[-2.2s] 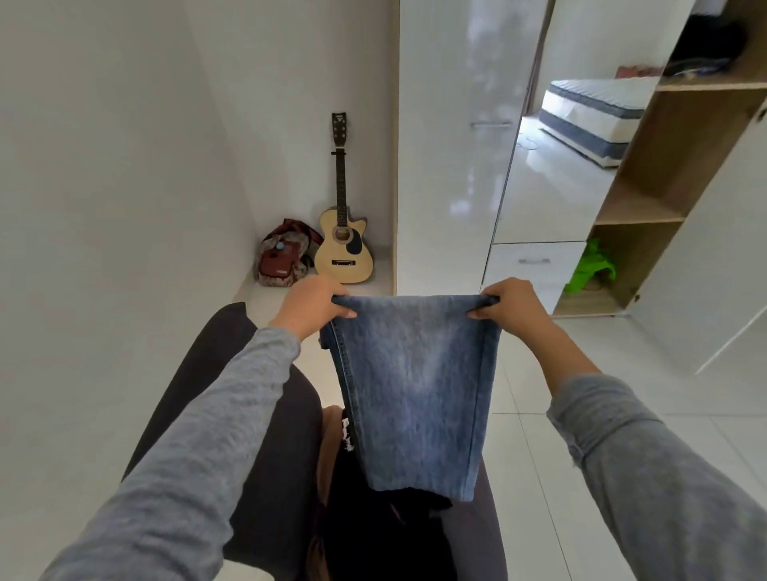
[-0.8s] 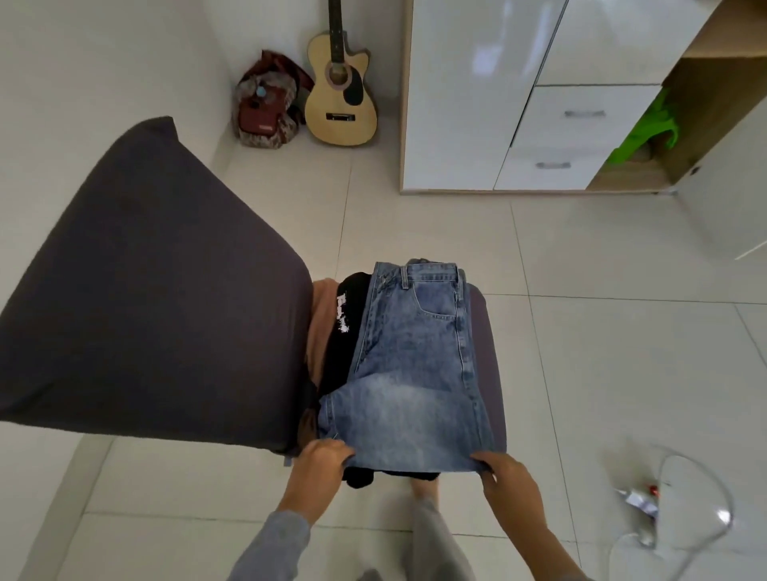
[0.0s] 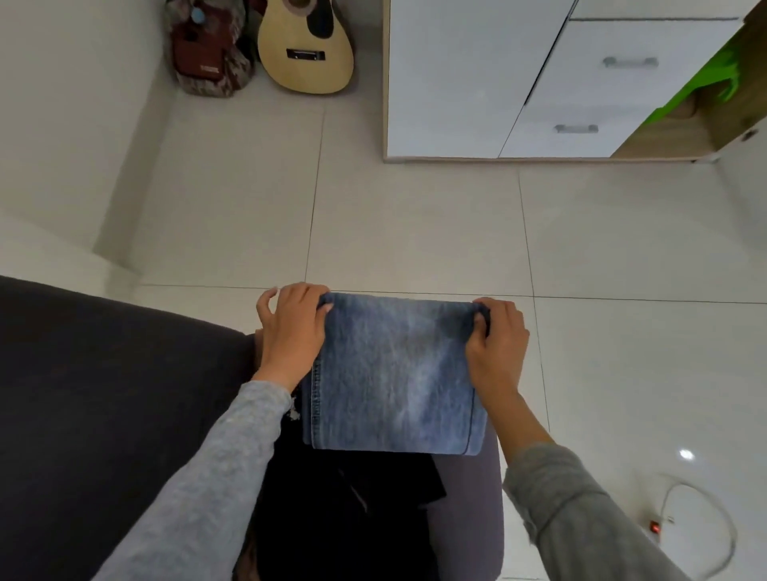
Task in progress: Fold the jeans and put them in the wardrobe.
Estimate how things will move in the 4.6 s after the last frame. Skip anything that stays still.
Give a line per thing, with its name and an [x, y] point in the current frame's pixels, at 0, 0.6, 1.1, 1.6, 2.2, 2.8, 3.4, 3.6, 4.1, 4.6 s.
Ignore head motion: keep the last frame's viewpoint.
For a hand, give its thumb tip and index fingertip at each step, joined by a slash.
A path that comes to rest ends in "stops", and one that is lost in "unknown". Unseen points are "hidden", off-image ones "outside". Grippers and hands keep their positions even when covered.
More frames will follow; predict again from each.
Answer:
blue jeans: [395, 374] [397, 368] [398, 368] [396, 373] [395, 374] [396, 368] [396, 363] [401, 348] hidden hidden
left hand: [321, 301]/[325, 295] [392, 323]/[379, 296] [379, 328]/[356, 302] [376, 402]/[347, 367] [333, 417]/[341, 435] [346, 382]/[338, 391] [353, 361]/[348, 361] [350, 359]/[345, 353] unknown
right hand: [483, 318]/[474, 306] [409, 327]/[416, 305] [437, 335]/[449, 313] [448, 416]/[466, 387] [458, 427]/[451, 438] [443, 374]/[460, 385] [444, 367]/[462, 359] [459, 357]/[475, 342] unknown

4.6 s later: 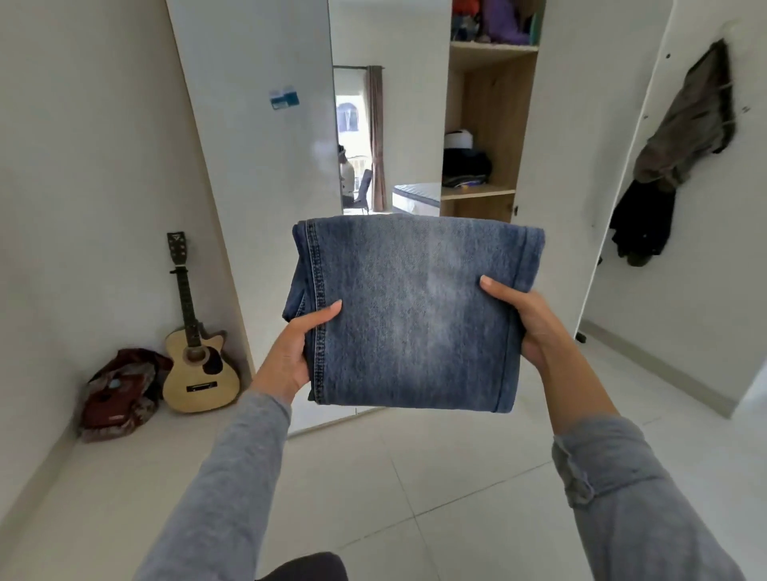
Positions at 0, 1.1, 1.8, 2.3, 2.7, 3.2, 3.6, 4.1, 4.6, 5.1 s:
blue jeans: [413, 314] [501, 215] [505, 210] [479, 240] [463, 263] [463, 268] [459, 266] [448, 263] [440, 261] [435, 259]
left hand: [351, 312]/[350, 301] [468, 215]/[466, 215] [478, 219]/[473, 220] [459, 250]/[452, 258] [439, 275]/[430, 287] [456, 282]/[448, 282] [451, 277]/[442, 275] [439, 271]/[432, 267] [431, 267]/[425, 262] [426, 264]/[420, 260]
right hand: [473, 285]/[475, 278] [528, 209]/[534, 210] [516, 211]/[518, 210] [484, 246]/[486, 246] [465, 266]/[468, 261] [467, 283]/[465, 284] [462, 275]/[458, 274] [451, 270]/[450, 271] [444, 265]/[444, 267] [438, 262]/[438, 264]

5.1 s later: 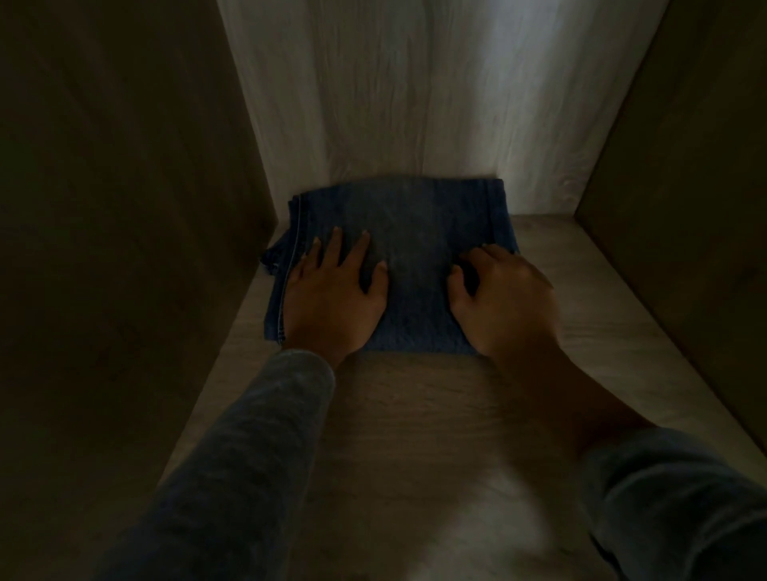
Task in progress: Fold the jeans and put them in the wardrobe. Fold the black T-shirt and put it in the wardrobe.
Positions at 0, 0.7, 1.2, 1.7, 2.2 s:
blue jeans: [395, 264] [397, 282] [399, 280] [399, 280] hidden
left hand: [380, 260]/[363, 221] [363, 334]/[340, 276] outside unknown
right hand: [456, 263]/[461, 269] [468, 323]/[479, 274] outside unknown

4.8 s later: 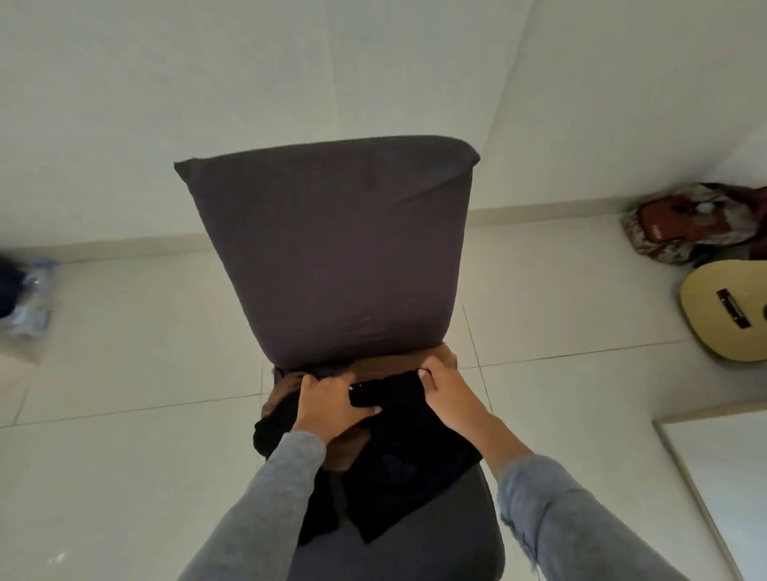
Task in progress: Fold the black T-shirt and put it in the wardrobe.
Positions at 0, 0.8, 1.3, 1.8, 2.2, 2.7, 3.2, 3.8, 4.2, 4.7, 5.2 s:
black T-shirt with cat print: [389, 443] [430, 336] [690, 444] [690, 372] outside outside outside outside [671, 551] outside hidden
left hand: [381, 401]/[361, 377] [323, 291]/[310, 247] unknown
right hand: [420, 369]/[421, 377] [631, 158]/[683, 183] outside unknown

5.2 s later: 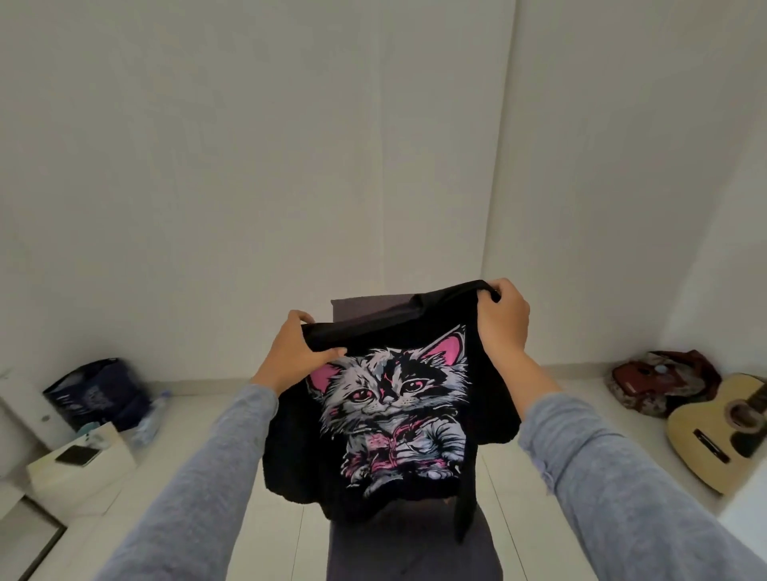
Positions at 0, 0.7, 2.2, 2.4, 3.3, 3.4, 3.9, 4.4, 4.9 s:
black T-shirt with cat print: [389, 410] outside [401, 489] [400, 487] [398, 496] [395, 497] [389, 509] [390, 510] [382, 503]
left hand: [342, 347]/[317, 326] [308, 465]/[307, 472] [348, 444]/[348, 442] [374, 446]/[372, 451] [363, 472]/[373, 460] [361, 471]/[371, 461] [339, 463]/[336, 453] [325, 482]/[325, 483] [317, 470]/[324, 475]
right hand: [487, 290]/[478, 291] [549, 432]/[542, 448] [455, 428]/[458, 429] [438, 452]/[441, 444] [380, 528]/[398, 539] [375, 533]/[393, 549] outside outside outside

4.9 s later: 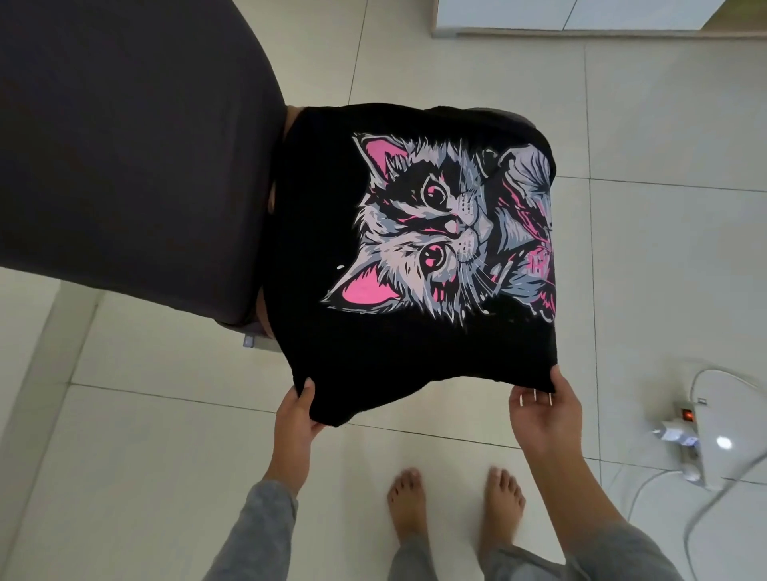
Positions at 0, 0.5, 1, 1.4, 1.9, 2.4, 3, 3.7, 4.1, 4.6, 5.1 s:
black T-shirt with cat print: [419, 249] [421, 236] [429, 184] [420, 195] [415, 195] [415, 185] [416, 186] [420, 240] [419, 256] [413, 225] [419, 211]
left hand: [313, 379]/[317, 368] [289, 307]/[293, 292] [310, 165]/[315, 162] [316, 233]/[292, 235] [292, 239]/[287, 243] [310, 222]/[312, 173] [350, 215]/[364, 197] [317, 369]/[322, 360] [311, 427]/[310, 397] [286, 275]/[288, 257] [301, 211]/[303, 193]
right hand: [543, 366]/[539, 360] [578, 338]/[584, 375] [588, 213]/[579, 221] [548, 266]/[557, 267] [520, 281]/[511, 292] [523, 255]/[532, 242] [509, 263]/[511, 254] [548, 391]/[546, 387] [557, 400]/[550, 386] [553, 362]/[559, 342] [565, 346]/[558, 335]

